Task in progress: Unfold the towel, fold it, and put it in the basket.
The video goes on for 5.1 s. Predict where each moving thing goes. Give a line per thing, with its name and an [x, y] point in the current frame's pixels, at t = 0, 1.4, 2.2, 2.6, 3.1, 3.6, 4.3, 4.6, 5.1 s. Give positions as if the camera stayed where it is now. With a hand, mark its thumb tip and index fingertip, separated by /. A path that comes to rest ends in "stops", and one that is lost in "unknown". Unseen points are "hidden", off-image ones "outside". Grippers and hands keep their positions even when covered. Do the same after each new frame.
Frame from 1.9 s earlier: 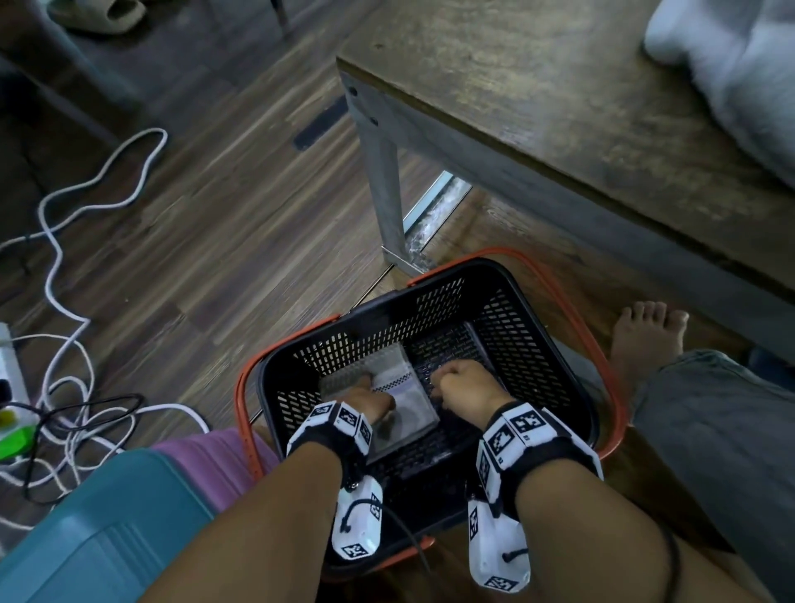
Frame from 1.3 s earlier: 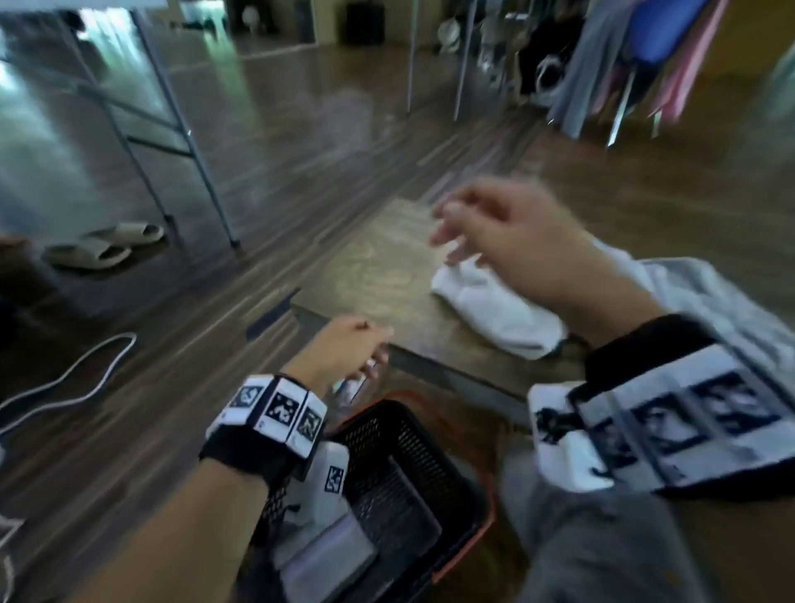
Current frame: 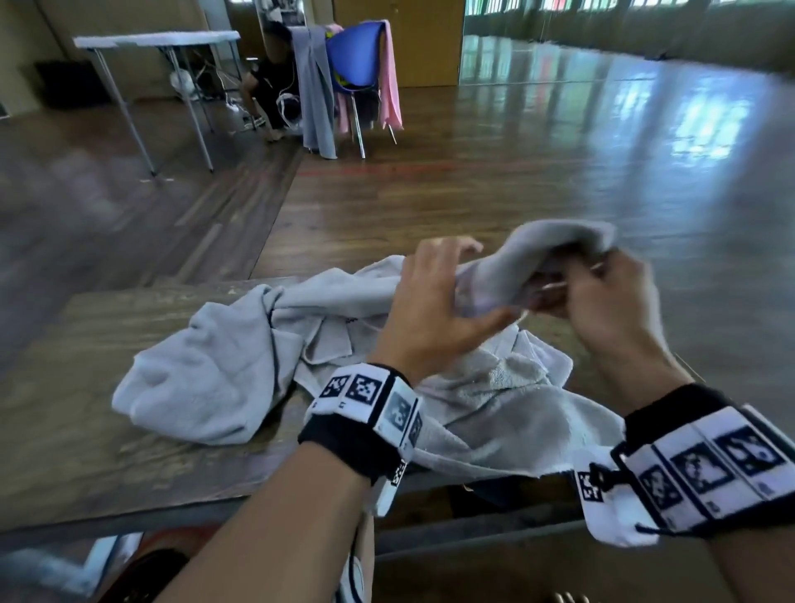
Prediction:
light grey towel with checkered stripe: [528, 261] [581, 311] [556, 325] [513, 372] [516, 323] [526, 270] [487, 204] [480, 224] [474, 223]
left hand: [512, 311]/[482, 257] [556, 291]/[515, 298] [487, 271]/[485, 303] [468, 335]/[455, 351] [509, 266]/[515, 282] [504, 198]/[497, 221] [419, 168]/[435, 167] [409, 205]/[413, 217] [358, 206]/[340, 233]
right hand: [558, 258]/[540, 253] [584, 319]/[630, 308] [636, 314]/[630, 321] [547, 368]/[584, 378] [543, 282]/[538, 298] [538, 225]/[559, 245] [582, 185]/[567, 189] [564, 218]/[553, 224] [598, 203]/[618, 229]

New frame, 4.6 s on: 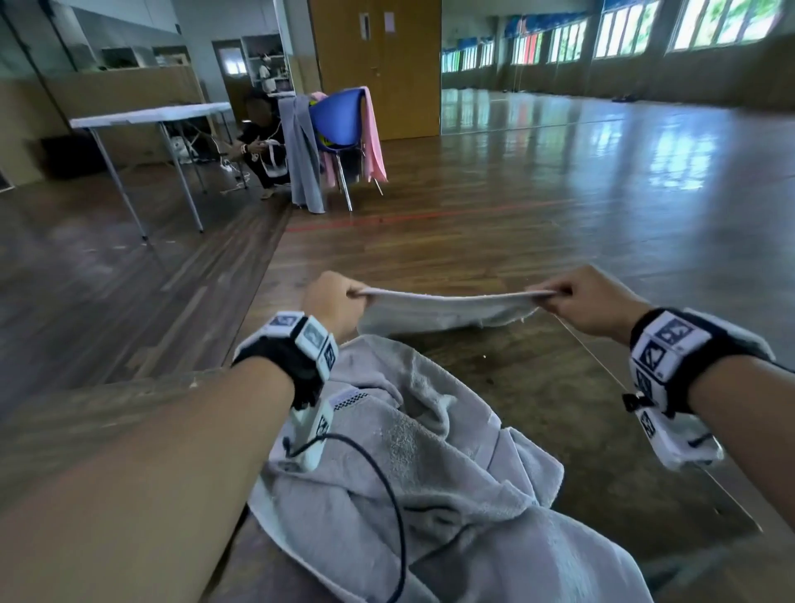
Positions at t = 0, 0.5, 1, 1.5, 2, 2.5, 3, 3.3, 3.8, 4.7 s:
light grey towel with checkered stripe: [447, 310] [426, 335] outside [454, 483] [453, 471] [462, 471] [489, 510] [453, 457] [482, 492] [488, 494]
left hand: [369, 295]/[375, 306] [299, 321]/[276, 358] [247, 575]/outside [346, 377]/[320, 390] [356, 371]/[338, 385] [438, 386]/[447, 336] [509, 439]/[478, 452] [441, 358]/[425, 366] [479, 396]/[483, 405] [490, 404]/[492, 408]
right hand: [535, 299]/[524, 304] [560, 306]/[585, 334] [718, 534]/[686, 552] [540, 378]/[569, 398] [498, 383]/[507, 389] [481, 409]/[478, 407] [508, 454]/[499, 451] [475, 521]/[467, 517] [489, 415]/[497, 408] [498, 411]/[507, 415]

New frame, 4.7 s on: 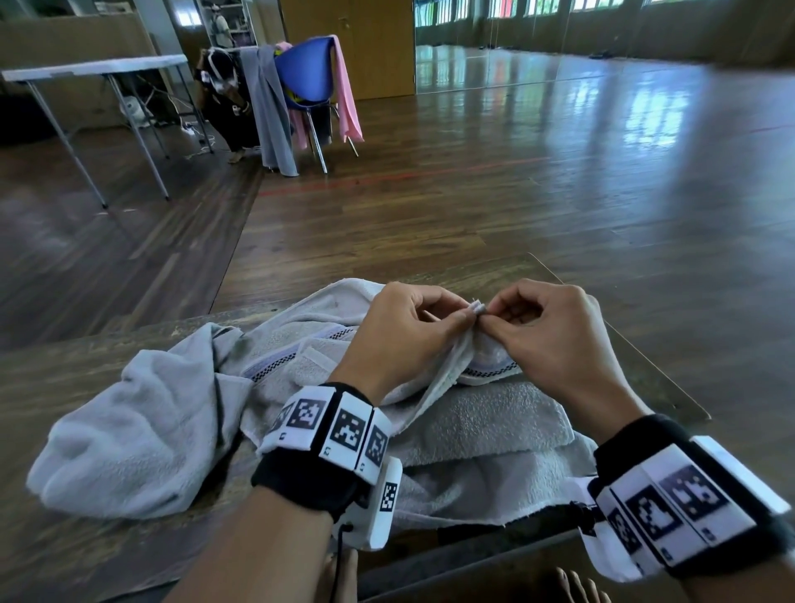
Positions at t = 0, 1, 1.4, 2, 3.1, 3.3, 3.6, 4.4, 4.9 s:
light grey towel with checkered stripe: [472, 392] [474, 394] [472, 398] [475, 389] [435, 364] [433, 370] [434, 373] [456, 170] [467, 374]
left hand: [473, 309]/[475, 315] [468, 309]/[479, 315] [471, 310]/[474, 319] [450, 359]/[429, 361] [297, 304]/[322, 297] [302, 304]/[324, 305] [304, 307]/[316, 308] [268, 179]/[271, 173] [341, 366]/[342, 376]
right hand: [480, 320]/[488, 320] [481, 316]/[478, 309] [475, 319]/[469, 312] [501, 295]/[506, 292] [569, 264]/[575, 271] [565, 271]/[571, 275] [561, 275]/[563, 279] [664, 153]/[677, 150] [613, 361]/[615, 373]

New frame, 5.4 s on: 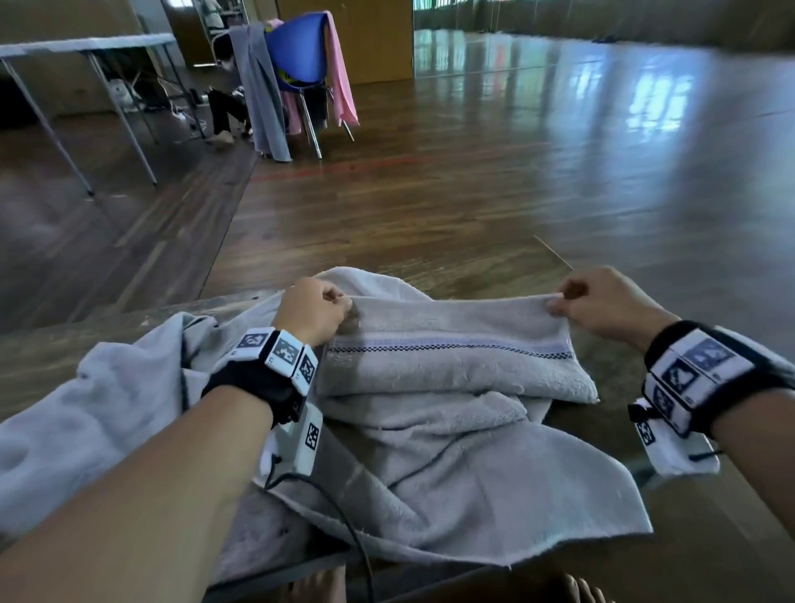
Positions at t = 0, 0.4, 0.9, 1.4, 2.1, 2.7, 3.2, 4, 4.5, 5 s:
light grey towel with checkered stripe: [453, 348] [450, 342] [425, 365] [428, 359] [439, 363] [431, 356] [425, 359] stops
left hand: [345, 297]/[345, 310] [339, 283]/[343, 291] [278, 373]/[289, 370] [317, 372]/[290, 381] [375, 366]/[372, 349] [403, 392]/[400, 386] [428, 353]/[427, 344] [442, 377]/[417, 323] [425, 389]/[376, 315] [390, 389]/[328, 314]
right hand: [544, 303]/[553, 306] [541, 286]/[546, 287] [598, 411]/[578, 388] [554, 382]/[583, 413] [521, 390]/[522, 384] [501, 388]/[510, 397] [482, 365]/[484, 355] [426, 397]/[433, 333] [430, 397]/[460, 326] [440, 402]/[483, 326]

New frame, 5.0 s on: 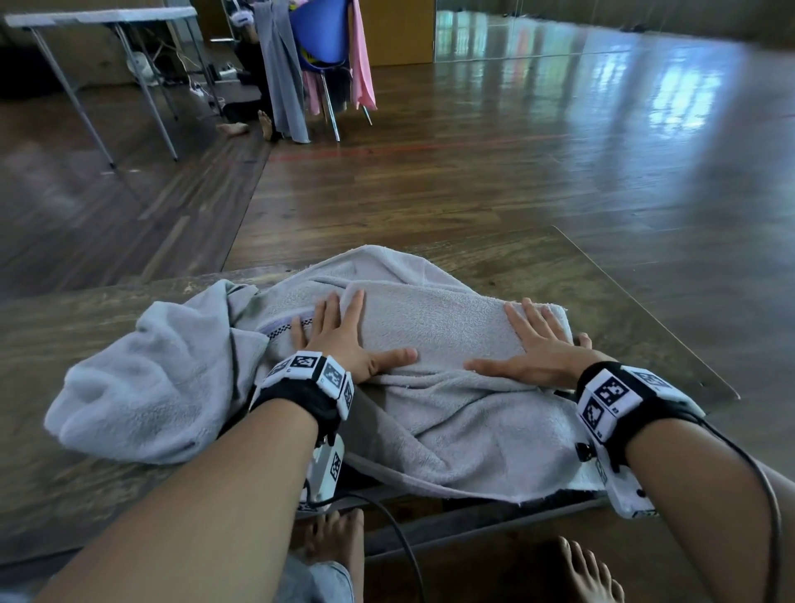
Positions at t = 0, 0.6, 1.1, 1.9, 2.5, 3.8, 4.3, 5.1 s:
light grey towel with checkered stripe: [441, 329] [448, 333] [453, 335] [525, 336] [528, 337] [501, 336] [501, 336] [525, 323]
left hand: [419, 354]/[361, 287] [379, 326]/[340, 298] [366, 322]/[347, 330] [547, 370]/[540, 322] [587, 373]/[577, 361] [536, 350]/[511, 305] [524, 344]/[484, 294] [524, 297]/[506, 295]
right hand: [465, 366]/[502, 305] [422, 359]/[428, 318] [427, 351]/[430, 320] [564, 333]/[568, 327] [569, 336]/[582, 361] [514, 325]/[522, 304] [523, 327]/[548, 303] [537, 318]/[580, 293]

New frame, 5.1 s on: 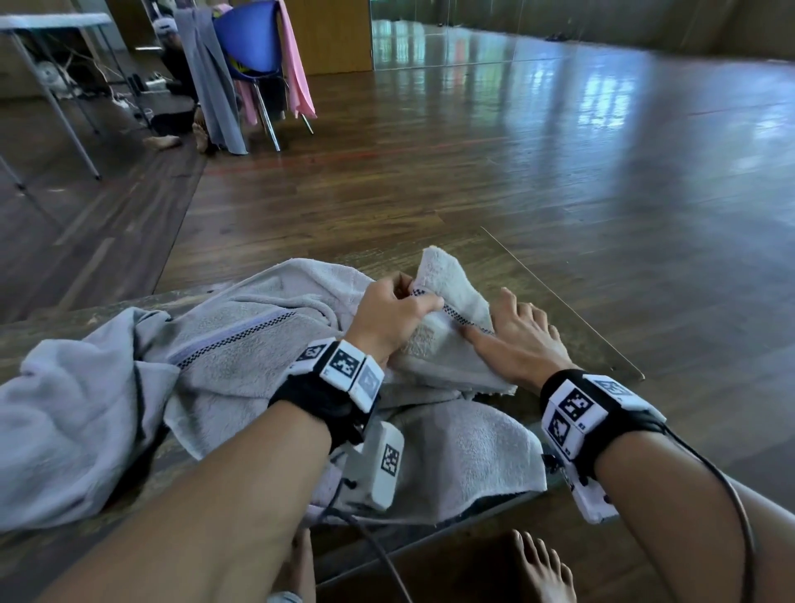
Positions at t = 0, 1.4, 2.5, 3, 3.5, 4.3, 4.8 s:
light grey towel with checkered stripe: [445, 326] outside outside outside outside hidden hidden
light grey towel with checkered stripe: [292, 361] [292, 361] [292, 361] [292, 361] [292, 361] [364, 381] [374, 385]
left hand: [440, 300]/[422, 300] outside outside outside outside [317, 332]/[291, 346] [410, 302]/[398, 307]
right hand: [457, 319]/[499, 291] outside outside outside outside [405, 327]/[408, 353] [376, 369]/[400, 331]

